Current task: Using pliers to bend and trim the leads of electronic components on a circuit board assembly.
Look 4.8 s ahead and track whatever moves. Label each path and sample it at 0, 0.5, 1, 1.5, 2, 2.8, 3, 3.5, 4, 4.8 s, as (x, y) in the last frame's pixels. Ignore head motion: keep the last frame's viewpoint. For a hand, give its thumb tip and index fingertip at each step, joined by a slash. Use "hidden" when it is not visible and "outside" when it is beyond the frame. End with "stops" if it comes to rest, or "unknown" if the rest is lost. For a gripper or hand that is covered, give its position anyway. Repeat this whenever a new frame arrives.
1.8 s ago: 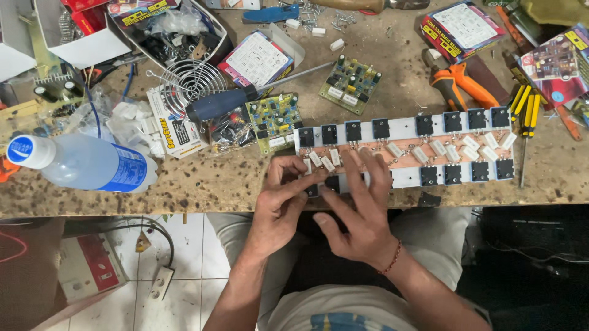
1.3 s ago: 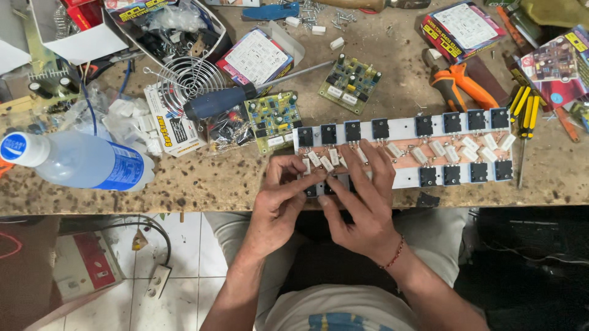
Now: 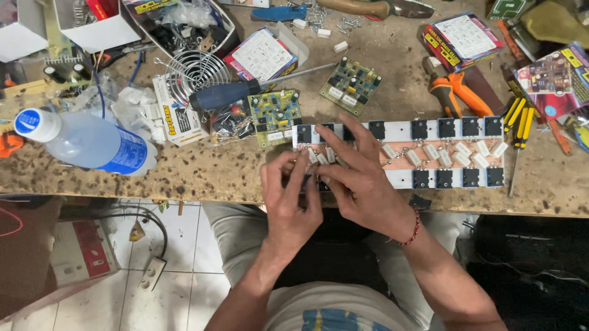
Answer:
right hand: (328, 171)/(317, 174) (329, 171)/(320, 174) (328, 160)/(314, 174) (324, 160)/(312, 172) (326, 155)/(306, 170) (325, 159)/(309, 173) (321, 159)/(310, 172) (327, 157)/(311, 173) stops

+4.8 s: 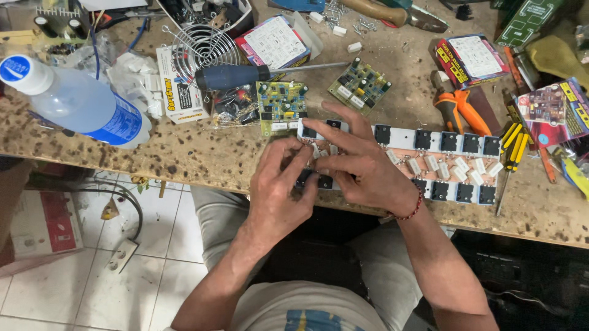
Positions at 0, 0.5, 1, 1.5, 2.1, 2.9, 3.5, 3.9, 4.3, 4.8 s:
left hand: (311, 172)/(311, 148) (307, 175)/(312, 150) (313, 166)/(320, 159) (318, 162)/(316, 147) (315, 163)/(317, 152) (312, 163)/(314, 162) (310, 160)/(313, 160) (313, 160)/(313, 145) (314, 159)/(318, 158) (316, 159)/(318, 159)
right hand: (331, 153)/(313, 167) (340, 147)/(322, 151) (359, 168)/(352, 163) (314, 200)/(325, 177) (314, 205)/(320, 183) (295, 230)/(321, 182) (275, 227)/(318, 180) (282, 220)/(316, 176) (284, 217)/(324, 173) (278, 230)/(314, 178)

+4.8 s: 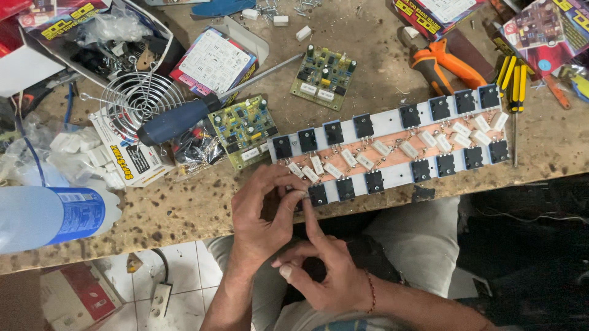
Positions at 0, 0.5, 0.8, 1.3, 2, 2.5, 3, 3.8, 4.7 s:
left hand: (298, 185)/(300, 185) (299, 184)/(299, 184) (298, 186)/(290, 174) (300, 184)/(299, 182) (294, 190)/(288, 174) (293, 187)/(287, 176) (294, 186)/(288, 176) (292, 183)/(292, 178) (303, 199)/(292, 173)
right hand: (285, 267)/(304, 199) (282, 266)/(308, 196) (288, 267)/(306, 199) (279, 274)/(306, 196) (285, 268)/(310, 199) (282, 266)/(309, 200) (283, 266)/(315, 194) (281, 273)/(307, 199) (369, 271)/(369, 235)

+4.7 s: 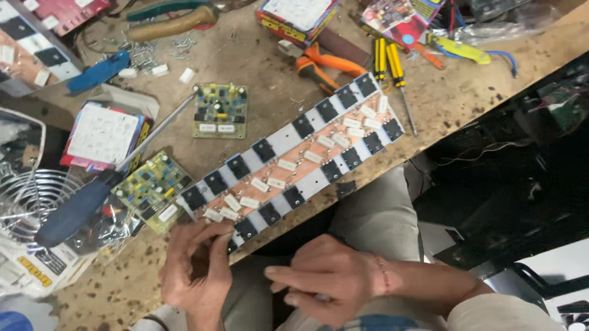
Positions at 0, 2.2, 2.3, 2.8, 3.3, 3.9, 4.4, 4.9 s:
long aluminium heatsink with transistor circuit board: (296, 164) (285, 168) (285, 168) (295, 156) (315, 170) (313, 130) (287, 130) (288, 130)
yellow and black screwdriver: (399, 79) (399, 79) (399, 79) (399, 79) (430, 72) (348, 219) (321, 255) (302, 244)
left hand: (223, 240)/(198, 223) (230, 238)/(215, 223) (220, 236)/(221, 220) (223, 231)/(233, 214) (244, 243)/(253, 245) (244, 220)/(240, 208) (220, 225)/(224, 195) (226, 222)/(219, 198)
right hand: (289, 293)/(272, 264) (383, 3)/(381, 7) (422, 21)/(408, 26) (411, 77)/(387, 70) (436, 72)/(414, 59) (351, 229)/(340, 199) (329, 264)/(315, 242) (318, 248)/(303, 242)

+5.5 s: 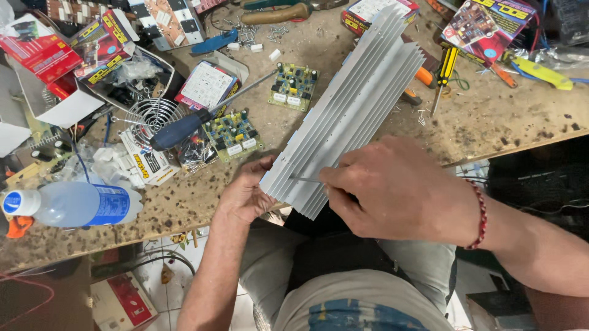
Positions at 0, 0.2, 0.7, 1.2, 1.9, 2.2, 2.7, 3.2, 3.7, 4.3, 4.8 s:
long aluminium heatsink with transistor circuit board: (344, 116) (345, 116) (345, 115) (347, 117) (385, 128) (391, 138) (389, 139) (395, 141) (392, 140) (372, 135) (365, 140)
yellow and black screwdriver: (317, 181) (315, 180) (315, 178) (339, 207) (366, 241) (374, 240) (382, 247) (371, 238) (379, 250) stops
left hand: (274, 179)/(274, 159) (274, 179)/(277, 158) (275, 178)/(278, 158) (281, 173)/(283, 162) (306, 190)/(310, 182) (312, 198)/(315, 192) (315, 203)/(320, 194) (319, 210)/(322, 197) (319, 211)/(323, 197) (316, 227)/(315, 208) (328, 233)/(309, 206)
right hand: (336, 187)/(349, 196) (331, 185)/(341, 190) (330, 185)/(335, 188) (349, 198)/(329, 187) (366, 228)/(348, 245) (363, 239)/(365, 230) (375, 230)/(360, 251) (371, 239)/(375, 236) (376, 239)/(363, 248) (370, 245)/(372, 235) (371, 246)/(374, 236)

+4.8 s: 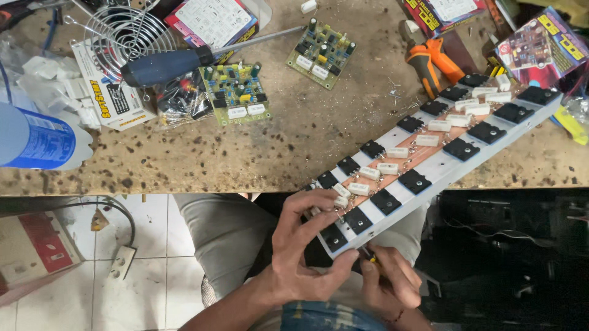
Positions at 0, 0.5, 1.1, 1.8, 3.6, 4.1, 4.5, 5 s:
long aluminium heatsink with transistor circuit board: (433, 154) (419, 164) (434, 165) (422, 167) (399, 167) (399, 166) (390, 162) (391, 162)
yellow and black screwdriver: (373, 259) (377, 264) (372, 260) (351, 236) (465, 213) (462, 214) (450, 211) (447, 211)
green and tan handled pliers: outside outside outside outside hidden hidden hidden (282, 201)
left hand: (352, 249)/(339, 214) (345, 246)/(337, 226) (340, 238)/(329, 210) (319, 207)/(325, 192) unknown
right hand: (369, 258)/(373, 246) (374, 255)/(374, 248) (376, 249)/(360, 262) (346, 244)/(339, 234) (447, 205)/(430, 205) (449, 201)/(436, 209) (440, 197)/(431, 211) (435, 201)/(426, 210)

